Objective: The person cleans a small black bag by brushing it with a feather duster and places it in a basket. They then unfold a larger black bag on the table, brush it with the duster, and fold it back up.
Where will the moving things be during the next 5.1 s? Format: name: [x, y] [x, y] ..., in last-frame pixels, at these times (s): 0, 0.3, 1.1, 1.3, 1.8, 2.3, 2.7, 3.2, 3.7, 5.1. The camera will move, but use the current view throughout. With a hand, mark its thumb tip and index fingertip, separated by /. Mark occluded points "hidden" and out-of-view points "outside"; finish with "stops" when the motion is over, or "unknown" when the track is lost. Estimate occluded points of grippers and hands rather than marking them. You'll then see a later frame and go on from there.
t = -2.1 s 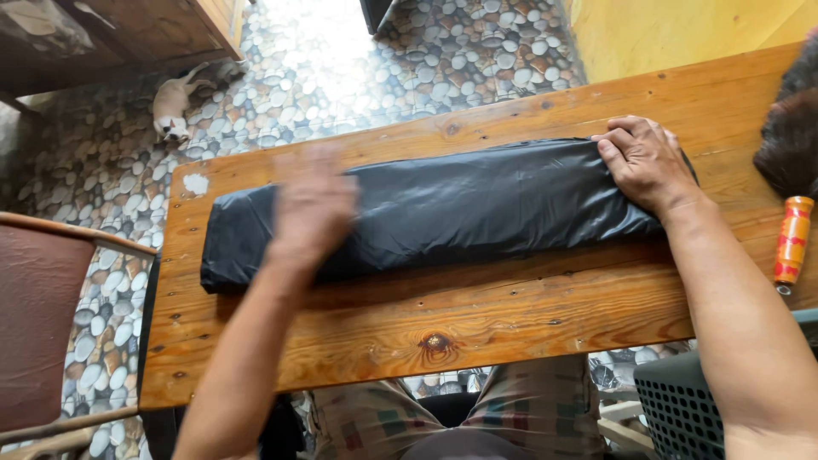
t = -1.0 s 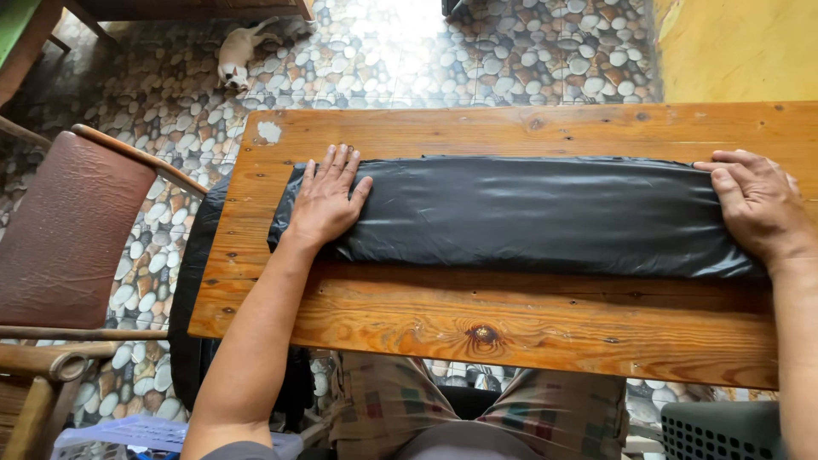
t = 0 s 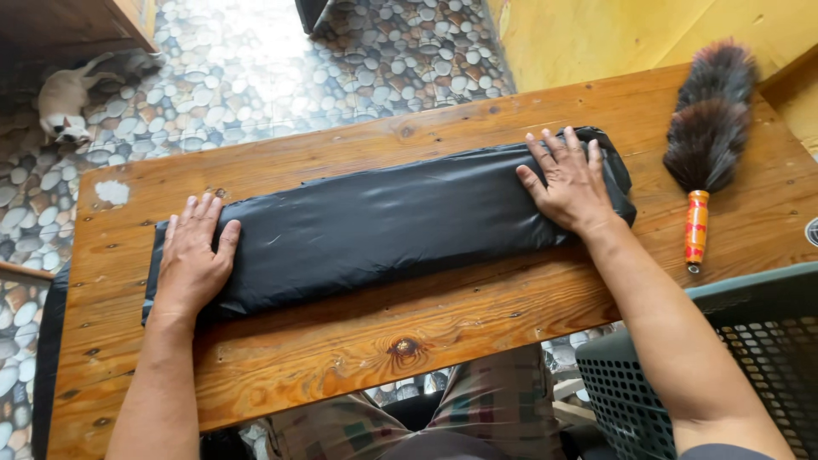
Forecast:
large black plastic bag: [394, 224] [392, 227] [408, 217] [411, 216] [406, 218] [401, 221] [405, 220] [430, 212] [447, 210] [455, 203]
left hand: [238, 224]/[220, 201] [236, 226]/[221, 200] [227, 222]/[211, 199] [226, 222]/[210, 199] [226, 220]/[208, 199] [173, 274]/[147, 285] [198, 271]/[171, 263] [251, 287]/[212, 256] [268, 302]/[243, 247] [311, 246]/[305, 201]
right hand: [519, 171]/[528, 141] [519, 172]/[526, 143] [548, 151]/[554, 132] [485, 150]/[501, 115] [241, 257]/[240, 220] [244, 257]/[242, 221] [243, 257]/[243, 221] [249, 257]/[246, 219] [296, 197]/[290, 195] [247, 257]/[262, 206]

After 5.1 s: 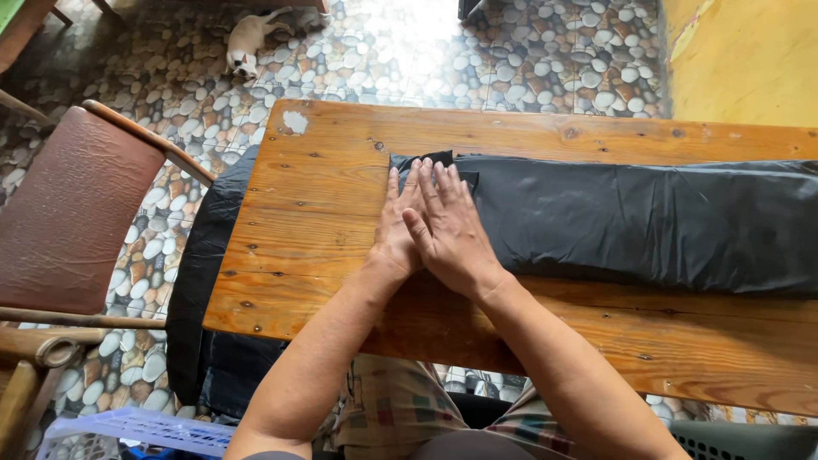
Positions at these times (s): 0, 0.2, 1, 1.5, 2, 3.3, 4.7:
large black plastic bag: [613, 221] [617, 220] [623, 220] [627, 222] [635, 224] [655, 225] [649, 247]
left hand: [441, 220]/[448, 176] [438, 220]/[446, 174] [403, 193]/[387, 170] [417, 214]/[393, 193] [443, 225]/[407, 181] [468, 254]/[470, 197] [522, 216]/[516, 176]
right hand: [402, 212]/[422, 169] [405, 211]/[426, 170] [415, 206]/[423, 172] [419, 204]/[427, 171] [453, 189]/[450, 155] [514, 186]/[521, 164] [513, 225]/[515, 192]

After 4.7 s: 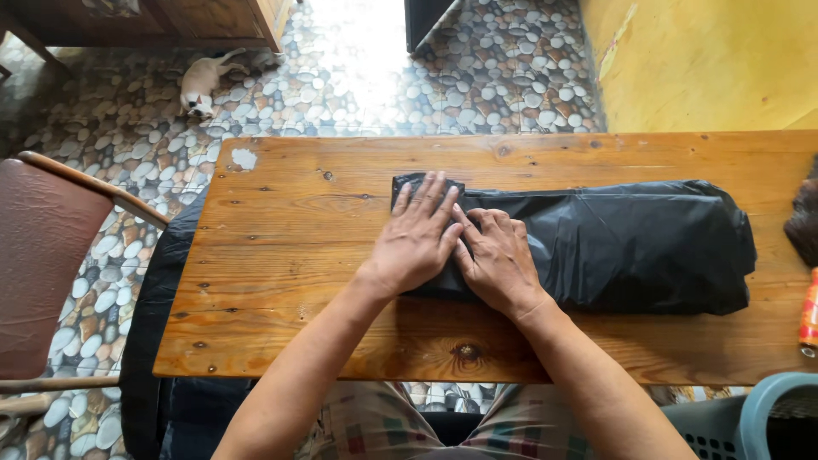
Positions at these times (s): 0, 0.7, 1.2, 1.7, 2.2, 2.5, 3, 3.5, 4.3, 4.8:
large black plastic bag: [575, 247] [559, 244] [545, 248] [540, 249] [540, 248] [542, 246] [544, 242] [543, 245] [547, 238] [547, 240]
left hand: [461, 229]/[454, 193] [477, 243]/[492, 201] [500, 246]/[489, 206] [516, 234]/[511, 195] [518, 233]/[507, 199] [520, 235]/[507, 199] [541, 252]/[549, 206] [545, 270]/[542, 213] stops
right hand: [455, 239]/[455, 209] [522, 238]/[534, 203] [621, 203]/[631, 185] [634, 200]/[639, 209] [626, 203]/[634, 202] [625, 202]/[621, 181] [623, 203]/[615, 183] [632, 197]/[621, 182] [577, 244]/[596, 201] [579, 243]/[596, 200]

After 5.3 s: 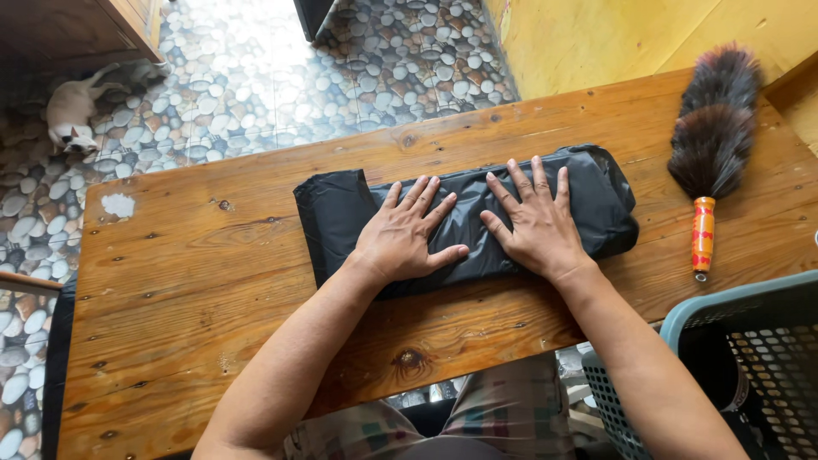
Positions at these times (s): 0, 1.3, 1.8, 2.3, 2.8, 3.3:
left hand: [466, 255]/[454, 199] [380, 199]/[352, 173] [399, 213]/[376, 199] [413, 250]/[396, 210] [413, 248]/[396, 209] [415, 246]/[398, 201]
right hand: [481, 215]/[489, 179] [429, 240]/[453, 197] [428, 240]/[452, 197] [484, 208]/[485, 181] [512, 199]/[521, 171] [517, 196]/[523, 170]

